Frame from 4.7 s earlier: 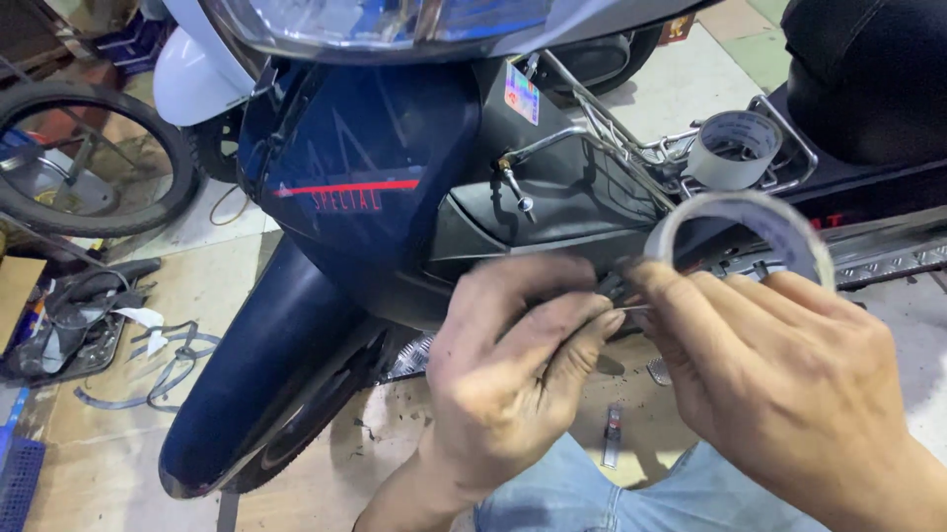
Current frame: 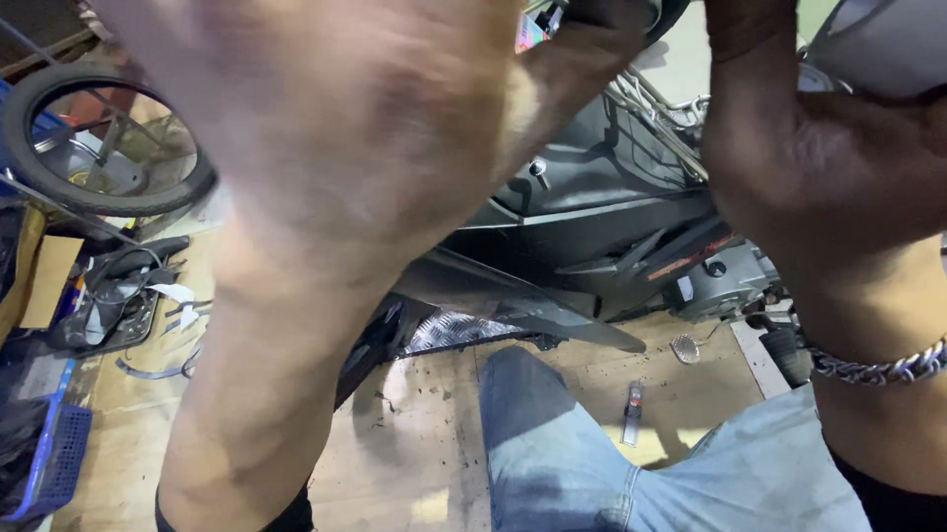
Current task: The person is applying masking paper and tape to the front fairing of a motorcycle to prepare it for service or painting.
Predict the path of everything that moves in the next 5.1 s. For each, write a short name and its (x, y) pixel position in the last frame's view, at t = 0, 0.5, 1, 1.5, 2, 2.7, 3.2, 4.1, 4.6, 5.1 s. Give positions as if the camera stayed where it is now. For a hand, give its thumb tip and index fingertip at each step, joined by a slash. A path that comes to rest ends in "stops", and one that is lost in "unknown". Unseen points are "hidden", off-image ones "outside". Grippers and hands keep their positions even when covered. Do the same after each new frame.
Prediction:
narrow masking tape roll: (888, 52) (931, 35) outside (847, 161) (775, 220) outside outside outside hidden hidden
wide masking tape roll: hidden (769, 88) (769, 88) (769, 88) (769, 88) (769, 88) (769, 88) (769, 88) (769, 88) (866, 217)
right hand: outside/(789, 9) outside (837, 5)/outside (747, 215)/(875, 57) (720, 274)/(856, 112) (826, 55)/(854, 70) (917, 389)/outside outside outside (793, 272)/(826, 260)

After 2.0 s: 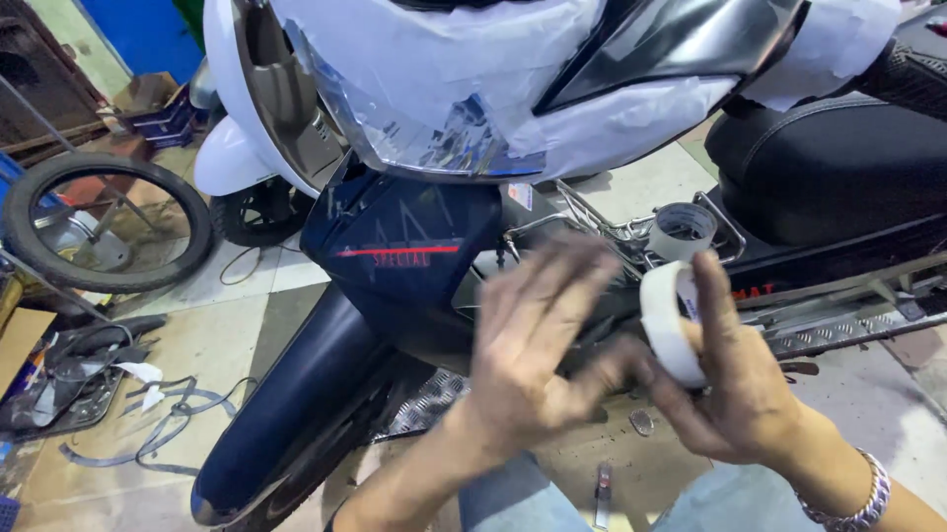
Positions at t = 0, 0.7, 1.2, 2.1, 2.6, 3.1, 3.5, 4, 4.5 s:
narrow masking tape roll: (681, 322) (778, 159) (795, 403) (883, 138) hidden hidden hidden hidden hidden
wide masking tape roll: (682, 232) (682, 232) (682, 232) (682, 232) (682, 232) (747, 326) outside (662, 326) (622, 273)
left hand: (628, 332)/(601, 261) (508, 224)/(488, 209) (686, 314)/(682, 291) (786, 374)/(783, 342) (725, 504)/(726, 483) (688, 484)/(660, 428) (638, 471)/(633, 458) (388, 279)/(370, 266) (395, 173)/(356, 157)
right hand: (651, 364)/(714, 254) (693, 219)/(711, 229) (798, 461)/(853, 416) (875, 163)/(874, 147) (888, 386)/(915, 375) (721, 373)/(742, 363) outside/(676, 514) (652, 330)/(697, 302) (619, 216)/(678, 234)

